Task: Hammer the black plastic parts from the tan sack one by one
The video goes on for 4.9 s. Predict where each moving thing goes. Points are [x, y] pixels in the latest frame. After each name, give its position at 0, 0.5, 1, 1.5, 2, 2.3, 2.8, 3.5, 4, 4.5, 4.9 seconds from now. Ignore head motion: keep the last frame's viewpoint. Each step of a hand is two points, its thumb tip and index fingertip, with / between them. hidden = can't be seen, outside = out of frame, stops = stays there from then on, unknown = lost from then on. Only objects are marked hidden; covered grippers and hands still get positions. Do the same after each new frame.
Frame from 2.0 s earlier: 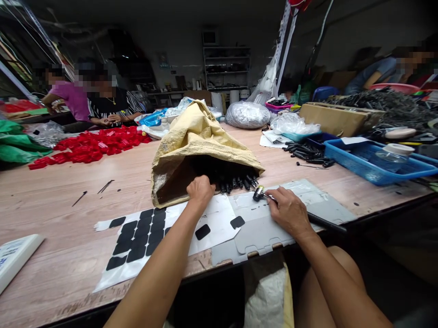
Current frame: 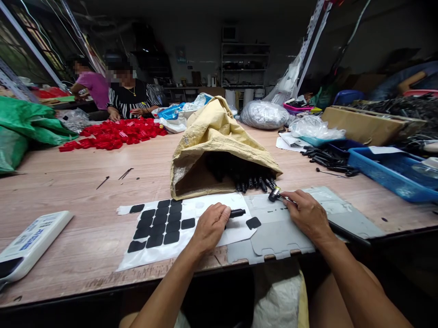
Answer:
small mallet with yellow tip: [289, 200] [296, 201] [301, 202] [287, 196] [287, 196] [287, 196] [287, 196] [287, 196] [287, 196] [301, 203] [303, 205]
black plastic part: [233, 213] [259, 319] hidden hidden hidden hidden hidden hidden hidden hidden hidden
left hand: [229, 208]/[226, 223] [259, 321]/[262, 320] [254, 263]/[258, 246] [221, 149]/[224, 129] [211, 153]/[219, 151] [210, 138]/[218, 134] unknown
right hand: [287, 200]/[281, 195] [294, 201]/[289, 196] [291, 187]/[289, 182] [260, 145]/[257, 146] [251, 151]/[251, 155] [254, 152]/[253, 149] [239, 148]/[238, 143] [247, 149]/[246, 150] [248, 151]/[245, 147] [296, 190]/[293, 187] [299, 206]/[299, 204]

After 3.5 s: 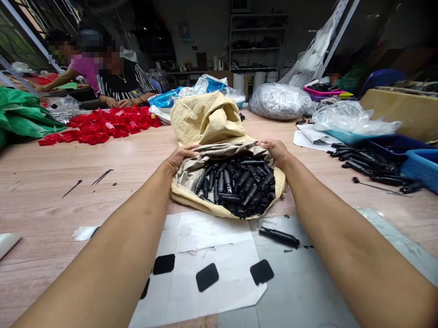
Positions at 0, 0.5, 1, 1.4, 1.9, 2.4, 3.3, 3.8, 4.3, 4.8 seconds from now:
small mallet with yellow tip: [317, 227] [317, 227] [343, 243] [344, 245] [362, 268] [295, 319] [322, 269] stops
black plastic part: hidden hidden hidden [229, 201] [229, 267] [231, 271] [231, 268] outside hidden hidden
left hand: [203, 155]/[205, 151] [218, 168]/[218, 150] [223, 189]/[223, 177] [231, 205]/[231, 202] [233, 276]/[235, 269] [232, 282]/[236, 272] [229, 257]/[223, 281] outside outside [206, 210]/[209, 209]
right hand: [258, 148]/[256, 148] [259, 151]/[256, 145] [333, 219]/[326, 211] [337, 244]/[335, 238] [353, 276]/[349, 263] outside/[277, 281] [330, 275]/[313, 255] [333, 274]/[316, 254] stops

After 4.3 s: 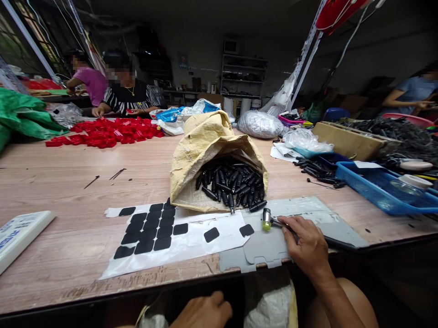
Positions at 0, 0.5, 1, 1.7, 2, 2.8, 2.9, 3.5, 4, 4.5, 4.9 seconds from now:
small mallet with yellow tip: [281, 225] [283, 224] [282, 224] [253, 231] [247, 233] [276, 226] [277, 227] [277, 227] [277, 226] [277, 226] [263, 228]
left hand: outside/[231, 327] [208, 196]/[209, 196] [231, 230]/[231, 224] [229, 231]/[228, 225] [230, 230]/[228, 227] [226, 213]/[225, 230] [230, 222]/[226, 239] [230, 327]/[233, 321] [228, 190]/[227, 188] [228, 228]/[228, 223] [228, 230]/[229, 225]
right hand: [287, 227]/[279, 219] [287, 227]/[279, 219] [283, 226]/[278, 219] [257, 231]/[248, 219] [252, 231]/[242, 220] [277, 227]/[272, 220] [277, 227]/[272, 220] [278, 227]/[272, 221] [277, 226]/[272, 220] [277, 226]/[272, 221] [265, 229]/[256, 217]

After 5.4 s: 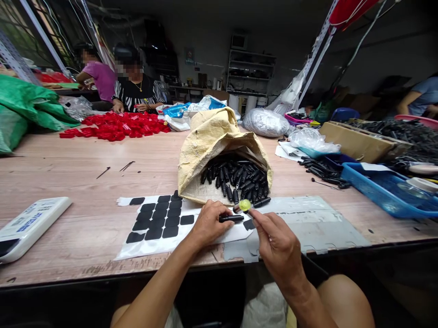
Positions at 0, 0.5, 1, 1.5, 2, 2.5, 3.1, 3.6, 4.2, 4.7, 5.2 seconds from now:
small mallet with yellow tip: [257, 220] [283, 218] [284, 219] [284, 219] [284, 220] [284, 219] [270, 224] [262, 223] [284, 220] stops
black plastic part: hidden hidden hidden hidden hidden [232, 208] [234, 222] [234, 221] [234, 217] [237, 220] hidden
left hand: [232, 223]/[234, 219] [231, 210]/[228, 222] [232, 210]/[227, 226] [226, 316]/[228, 312] [227, 187]/[225, 190] [230, 211]/[229, 208] [233, 227]/[233, 223] [233, 227]/[234, 224] [229, 212]/[226, 227] [232, 219]/[231, 231] [216, 314]/[223, 310]
right hand: [259, 223]/[249, 210] [282, 219]/[277, 213] [284, 221]/[281, 214] [285, 221]/[280, 214] [285, 221]/[281, 214] [285, 221]/[280, 214] [273, 223]/[265, 213] [263, 227]/[254, 216] [284, 221]/[280, 216] stops

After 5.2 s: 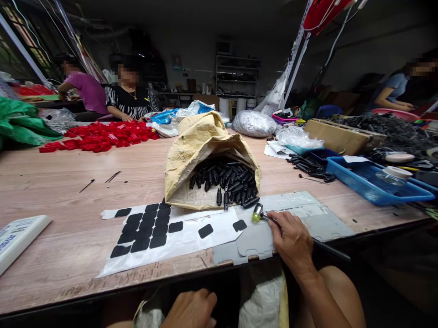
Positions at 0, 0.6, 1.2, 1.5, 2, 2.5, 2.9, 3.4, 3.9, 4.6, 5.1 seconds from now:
small mallet with yellow tip: [272, 220] [272, 219] [272, 219] [259, 222] [248, 222] [261, 217] [273, 219] [273, 220] [273, 219] [274, 220] [259, 221]
black plastic part: [219, 197] [218, 195] [225, 222] [224, 222] [225, 221] [224, 220] [225, 219] [249, 314] hidden hidden hidden
left hand: [210, 323]/[216, 317] [214, 199]/[222, 199] [227, 226]/[228, 221] [226, 226]/[227, 222] [225, 228]/[226, 221] [226, 222]/[227, 222] [224, 213]/[219, 226] [239, 297]/[238, 306] [232, 235]/[234, 243] [225, 222]/[225, 218] [225, 227]/[227, 222]
right hand: [273, 221]/[269, 215] [273, 221]/[269, 214] [274, 220]/[269, 215] [260, 221]/[252, 212] [251, 222]/[241, 213] [261, 219]/[254, 210] [274, 220]/[269, 215] [274, 220]/[269, 214] [273, 221]/[269, 215] [274, 220]/[269, 214] [260, 221]/[251, 210]

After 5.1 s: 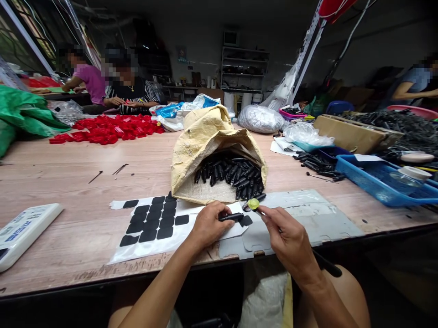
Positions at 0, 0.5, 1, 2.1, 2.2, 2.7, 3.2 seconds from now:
small mallet with yellow tip: [266, 217] [251, 217] [276, 215] [272, 207] [253, 218] [276, 212] [300, 213]
black plastic part: [231, 217] [231, 217] [231, 212] [231, 214] [229, 215] [230, 214] [226, 209]
left hand: [231, 222]/[232, 217] [231, 223]/[231, 218] [228, 208]/[225, 221] [231, 215]/[233, 216] [231, 215]/[233, 216] [229, 208]/[228, 220] [225, 201]/[226, 214]
right hand: [267, 217]/[258, 206] [254, 219]/[242, 208] [276, 215]/[270, 210] [267, 213]/[256, 200] [261, 216]/[247, 205] [276, 212]/[268, 204] [303, 214]/[297, 207]

